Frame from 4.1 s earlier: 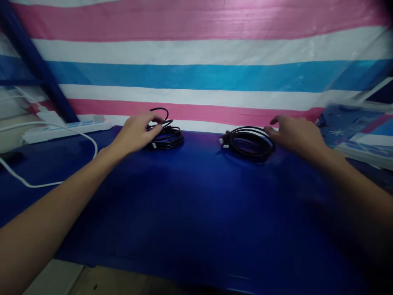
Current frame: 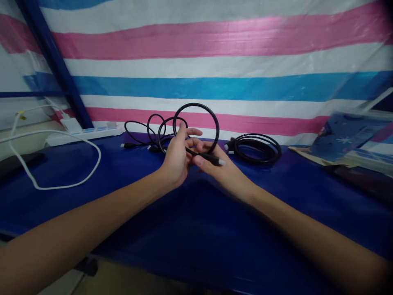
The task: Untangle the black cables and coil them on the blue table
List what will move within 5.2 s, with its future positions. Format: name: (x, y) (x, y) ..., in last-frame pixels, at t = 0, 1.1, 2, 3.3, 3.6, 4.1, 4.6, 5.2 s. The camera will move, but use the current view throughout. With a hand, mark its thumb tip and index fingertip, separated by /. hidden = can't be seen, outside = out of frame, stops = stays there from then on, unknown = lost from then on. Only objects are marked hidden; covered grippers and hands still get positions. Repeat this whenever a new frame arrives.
black HDMI cable: (187, 131) (199, 141) (195, 152) (196, 157) (197, 159) (202, 157) (201, 153) (207, 157)
left hand: (185, 117)/(200, 133) (207, 140)/(213, 150) (200, 135)/(187, 153) (209, 122)/(198, 149) (210, 135)/(206, 162) (216, 140)/(214, 160) (210, 163)/(209, 164) (206, 157)/(210, 156)
right hand: (194, 156)/(197, 148) (217, 140)/(220, 137) (209, 154)/(205, 148) (206, 147)/(211, 158) (201, 156)/(207, 166) (200, 169)/(205, 175) (215, 160)/(207, 125) (218, 158)/(208, 136)

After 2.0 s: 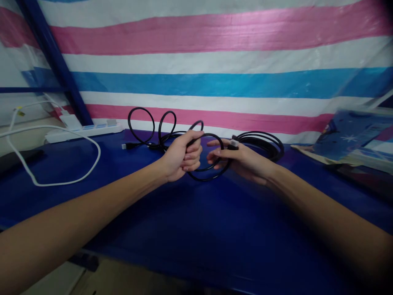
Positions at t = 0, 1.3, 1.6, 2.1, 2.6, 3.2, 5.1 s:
black HDMI cable: (196, 149) (198, 154) (199, 156) (204, 155) (203, 150) (210, 154) (246, 151)
left hand: (202, 132)/(189, 150) (212, 118)/(200, 146) (213, 131)/(208, 160) (219, 137)/(216, 157) (212, 161)/(211, 162) (208, 154)/(213, 153) (200, 126)/(201, 138)
right hand: (212, 152)/(207, 145) (209, 144)/(214, 155) (204, 153)/(209, 164) (202, 166)/(207, 173) (217, 157)/(209, 122) (220, 156)/(210, 133) unknown

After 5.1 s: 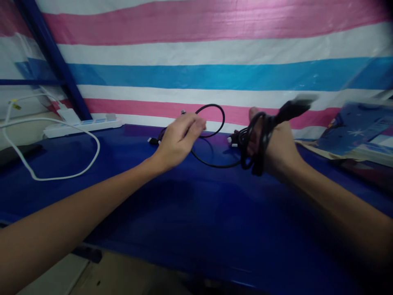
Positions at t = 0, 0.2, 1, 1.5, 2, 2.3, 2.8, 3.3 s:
black HDMI cable: (251, 143) (277, 135) (223, 142) (219, 142) (215, 150) (219, 147) stops
left hand: (202, 117)/(202, 131) (204, 115)/(199, 116) (230, 138)/(225, 151) (218, 153)/(202, 157) (220, 173)/(195, 168) (219, 156)/(206, 163) (226, 146)/(205, 157) (223, 136)/(224, 163)

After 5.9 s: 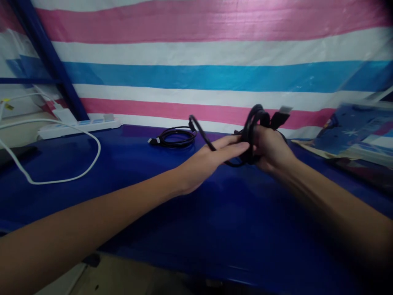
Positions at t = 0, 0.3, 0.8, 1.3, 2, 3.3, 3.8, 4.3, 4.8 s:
black HDMI cable: (249, 138) (242, 139) (236, 143) (238, 156) (225, 154) (228, 140) (259, 125) (268, 137) (265, 144)
left hand: (254, 148)/(263, 143) (237, 142)/(248, 141) (231, 138)/(233, 160) (253, 159)/(222, 171) (234, 167)/(212, 164) (232, 134)/(208, 149) (245, 125)/(240, 121) (252, 136)/(248, 132) (253, 138)/(256, 129)

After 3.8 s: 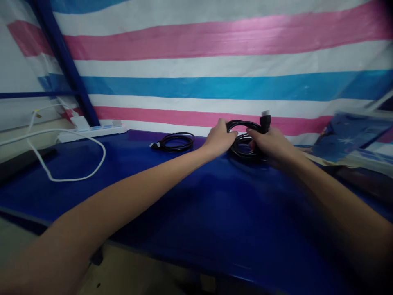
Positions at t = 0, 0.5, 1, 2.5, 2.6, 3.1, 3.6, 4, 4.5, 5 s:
black HDMI cable: (246, 133) (268, 143) (265, 150) (265, 145) (265, 145) (265, 145) (265, 148) (259, 155) (267, 149) (267, 149)
left hand: (235, 132)/(232, 128) (248, 142)/(245, 138) (248, 144)/(252, 135) (247, 143)/(254, 133) (244, 140)/(247, 133) (252, 132)/(251, 133) (256, 137)/(259, 134) (253, 148)/(257, 140) (253, 132)/(259, 129) (191, 152)/(188, 150)
right hand: (246, 131)/(248, 138) (270, 140)/(281, 139) (274, 137)/(270, 134) (274, 140)/(267, 132) (275, 138)/(268, 135) (280, 145)/(280, 145) (275, 133)/(271, 129) (252, 147)/(250, 143) (270, 126)/(265, 133) (228, 138)/(224, 144)

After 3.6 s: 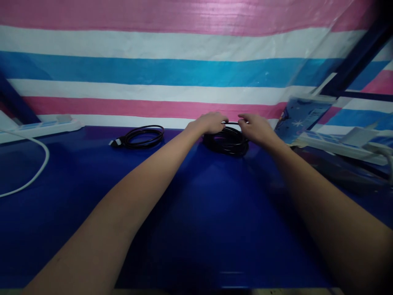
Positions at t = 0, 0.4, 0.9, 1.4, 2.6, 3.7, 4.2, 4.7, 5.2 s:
black HDMI cable: (228, 135) (224, 144) (228, 136) stops
black HDMI cable: (141, 137) (141, 137) (141, 137) (145, 134) (146, 144) (158, 151) (167, 141) (183, 142) (180, 139)
left hand: (224, 125)/(227, 122) (222, 136)/(226, 128) (220, 120)/(227, 116) (158, 146)/(155, 145) (121, 131)/(122, 129) (159, 125)/(164, 134) (157, 115)/(172, 133) (183, 136)/(181, 143) (189, 169)/(180, 173)
right hand: (241, 120)/(237, 116) (221, 136)/(221, 131) (235, 112)/(231, 120) (190, 127)/(188, 135) (171, 132)/(174, 139) (174, 129)/(170, 129) (148, 164)/(142, 131) (199, 100)/(192, 118) (182, 101)/(179, 110)

